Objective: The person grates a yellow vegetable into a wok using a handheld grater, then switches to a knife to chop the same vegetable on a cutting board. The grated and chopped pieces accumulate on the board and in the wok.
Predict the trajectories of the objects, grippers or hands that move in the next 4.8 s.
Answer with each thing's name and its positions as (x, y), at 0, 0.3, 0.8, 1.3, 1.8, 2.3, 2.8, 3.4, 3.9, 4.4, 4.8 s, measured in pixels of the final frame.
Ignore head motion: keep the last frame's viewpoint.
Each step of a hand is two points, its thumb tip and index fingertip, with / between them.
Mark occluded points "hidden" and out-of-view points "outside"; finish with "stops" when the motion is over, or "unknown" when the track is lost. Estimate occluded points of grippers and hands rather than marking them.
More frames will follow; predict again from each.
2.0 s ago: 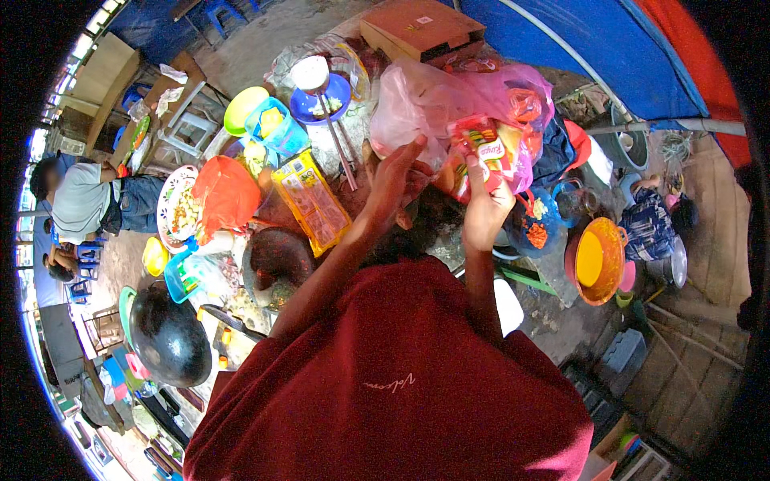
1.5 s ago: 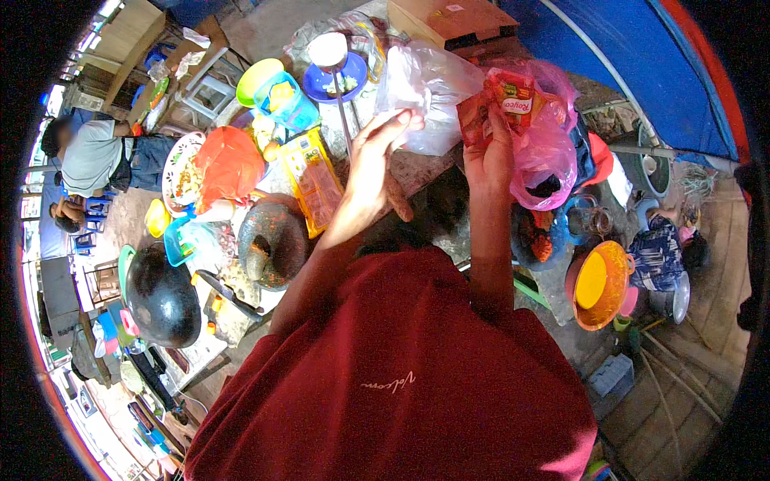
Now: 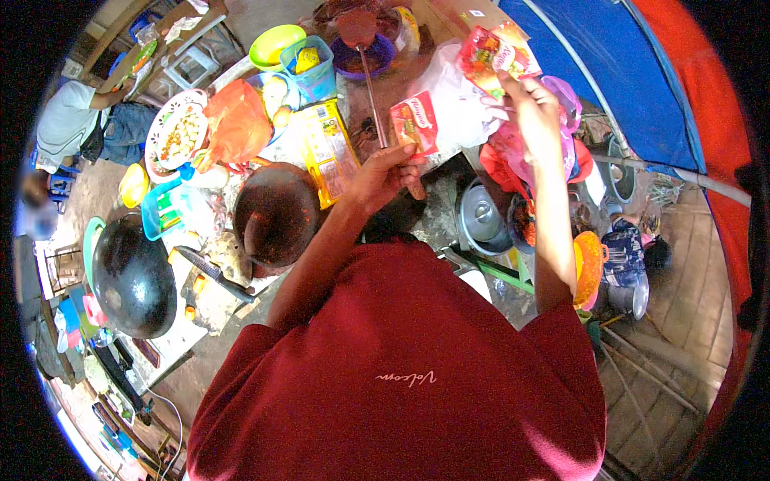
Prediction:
strip of red seasoning sachets: (496, 60) (508, 95) (500, 104) (491, 113) stops
single red seasoning sachet: (415, 124) (390, 111) (337, 118) (334, 155) (314, 165) (336, 159) (302, 48) (304, 54) stops
left hand: (404, 147)/(415, 150) (382, 136)/(392, 136) (333, 144)/(344, 141) (330, 180)/(340, 179) (324, 185)/(342, 171) (326, 159)/(326, 142) (288, 49)/(288, 47) (315, 61)/(303, 57) (360, 98)/(366, 94) (468, 212)/(480, 194) (480, 212)/(477, 200)
right hand: (500, 74)/(506, 97) (511, 106)/(514, 115) (565, 140)/(523, 104) (427, 208)/(433, 186) (350, 172)/(355, 164) (360, 153)/(361, 145) (415, 166)/(414, 163) (421, 141)/(398, 166) (421, 151)/(409, 132) (483, 208)/(466, 190) (472, 212)/(469, 198)

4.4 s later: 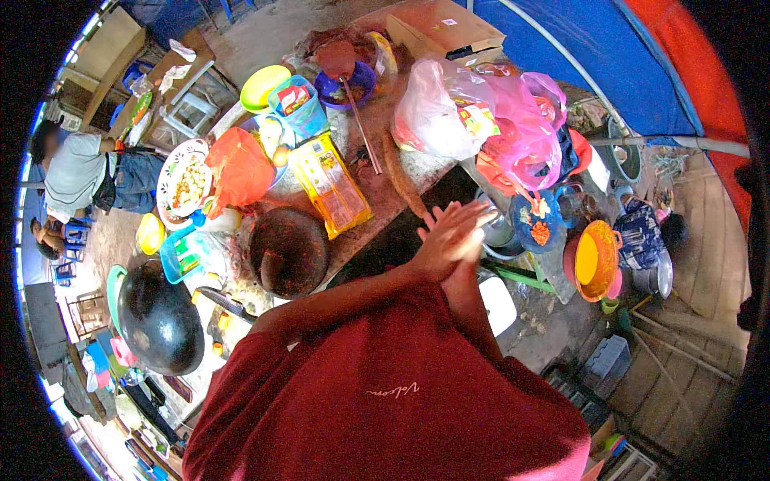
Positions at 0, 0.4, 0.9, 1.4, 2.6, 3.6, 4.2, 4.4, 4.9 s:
translucent white plastic bag: (436, 108) (436, 108) (436, 108) (436, 108) (432, 104) (445, 110) (441, 108) (448, 106) (451, 84)
left hand: (468, 224)/(479, 203) (481, 221)/(479, 209) (444, 202)/(465, 198) (444, 136)/(419, 128) (405, 148)/(396, 126) (415, 129)/(401, 96) (401, 116)/(374, 83) (389, 93)/(377, 64) (426, 81)/(433, 64)
right hand: (484, 216)/(467, 201) (475, 222)/(471, 208) (482, 220)/(477, 203) (498, 67)/(498, 62) (431, 121)/(437, 96) (413, 127)/(420, 113) (501, 91)/(499, 79) (513, 66)/(510, 65) (491, 28)/(494, 26)

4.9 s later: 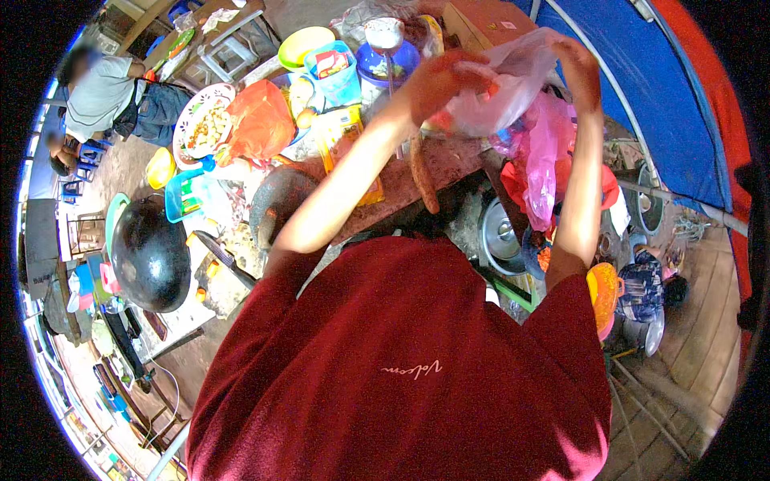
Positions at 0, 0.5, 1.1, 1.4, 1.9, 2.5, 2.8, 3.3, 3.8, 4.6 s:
translucent white plastic bag: (496, 87) (478, 97) stops
yellow food package: (346, 150) (346, 150) (345, 145) (349, 162) (374, 145) (379, 154) stops
round stone mortar: (286, 210) (286, 210) (286, 210) (286, 210) (286, 213) (303, 206) (324, 194) (328, 189) stops
stone pestle: (270, 227) (270, 227) (270, 227) (270, 227) (270, 227) (281, 221) (304, 203) stops
left hand: (470, 76)/(482, 62) (362, 172)/(339, 147) (357, 179)/(363, 166) (344, 173)/(344, 160) (320, 200)/(325, 191) (272, 239)/(274, 235) (288, 218)/(295, 213) (288, 214)/(280, 203) (307, 268)/(287, 241) (236, 322)/(231, 292)
right hand: (550, 42)/(553, 41) (417, 183)/(434, 163) (362, 165)/(370, 140) (358, 186)/(378, 154) (380, 182)/(395, 144) (335, 176)/(335, 171) (364, 171)/(370, 161) (352, 199)/(347, 193) (285, 252)/(277, 258) (244, 284)/(237, 267)

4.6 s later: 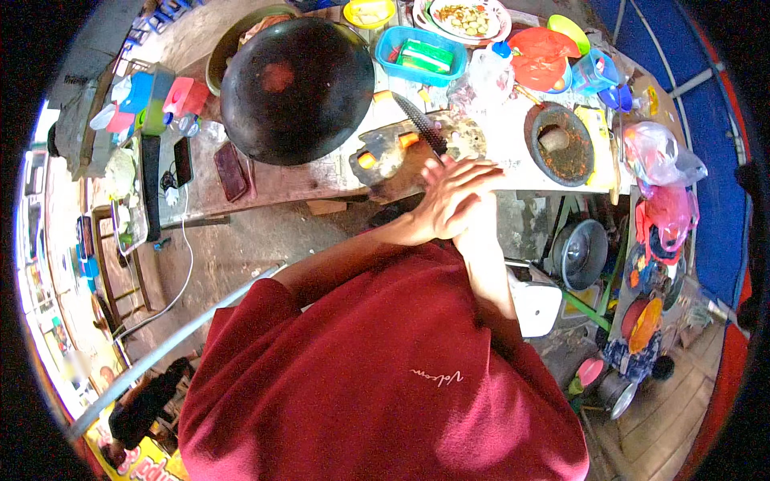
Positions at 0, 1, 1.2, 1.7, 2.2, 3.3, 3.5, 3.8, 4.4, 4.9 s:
dimpled knife with black handle: (423, 126) (423, 126) (431, 136) (436, 142) (497, 173) (361, 104) (325, 139) (319, 149) (332, 153) (344, 145)
orange-yellow carrot piece: (409, 139) (409, 139) (406, 131) (393, 136) hidden hidden (371, 116) (380, 125) (393, 129) (387, 130)
left hand: (487, 207)/(498, 173) (446, 181)/(445, 160) (409, 137)/(409, 128) (394, 137)/(384, 127) (416, 99)/(422, 93) (379, 133)/(393, 120) (355, 135)/(371, 126) (365, 142)/(382, 131) (370, 145)/(387, 137) (360, 129)/(389, 128)
right hand: (507, 174)/(476, 154) (481, 188)/(493, 187) (451, 181)/(461, 170) (460, 180)/(464, 173) (510, 202)/(512, 208) (401, 171)/(412, 123) (375, 182)/(391, 127) (368, 193)/(388, 142) (379, 195)/(400, 151) (380, 192)/(406, 150)

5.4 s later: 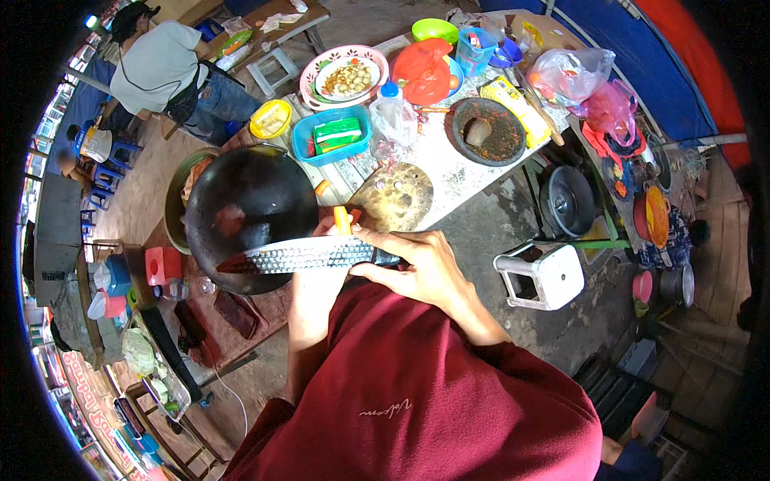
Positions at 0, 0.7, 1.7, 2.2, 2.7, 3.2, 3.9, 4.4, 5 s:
dimpled knife with black handle: (310, 255) (304, 257) (304, 262) (306, 261) (314, 257) (310, 261) (326, 232) (307, 253) (302, 261)
left hand: (315, 230)/(340, 217) (306, 241)/(333, 220) (309, 234)/(334, 223) (314, 232)/(339, 223) (331, 243)/(345, 230) (324, 241)/(341, 229) (327, 246)/(337, 230) (342, 250)/(340, 233) (320, 242)/(336, 231)
right hand: (361, 274)/(361, 232) (362, 273)/(360, 232) (359, 272)/(352, 231) (363, 271)/(357, 228) (374, 271)/(368, 225) (368, 272)/(362, 228) (378, 253)/(378, 208) (365, 268)/(360, 222) (360, 270)/(353, 227)

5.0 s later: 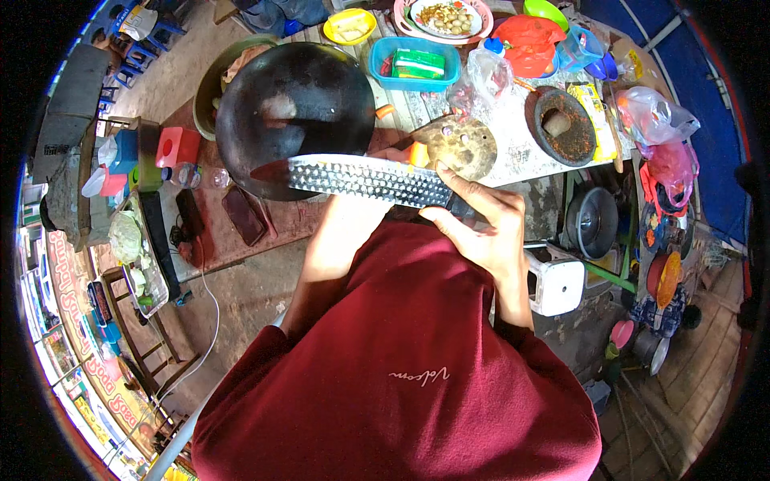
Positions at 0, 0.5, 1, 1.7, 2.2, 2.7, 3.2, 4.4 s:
dimpled knife with black handle: (367, 180) (381, 170) (384, 174) (387, 178) (375, 186) (411, 149) (377, 183) (382, 181)
orange-yellow carrot piece: (419, 154) (419, 155) (424, 156) (437, 162) (426, 162) (411, 180) (429, 163) (426, 153)
left hand: (389, 167)/(407, 161) (397, 175)/(413, 166) (411, 184)/(414, 170) (409, 177)/(420, 177) (383, 175)/(407, 166) (390, 173)/(410, 172) (414, 186)/(411, 166) (409, 165)/(421, 157)
right hand: (427, 213)/(442, 165) (439, 212)/(457, 163) (440, 213)/(457, 169) (444, 217)/(457, 173) (434, 221)/(449, 172) (460, 195)/(480, 155) (438, 219)/(455, 174) (439, 223)/(458, 177)

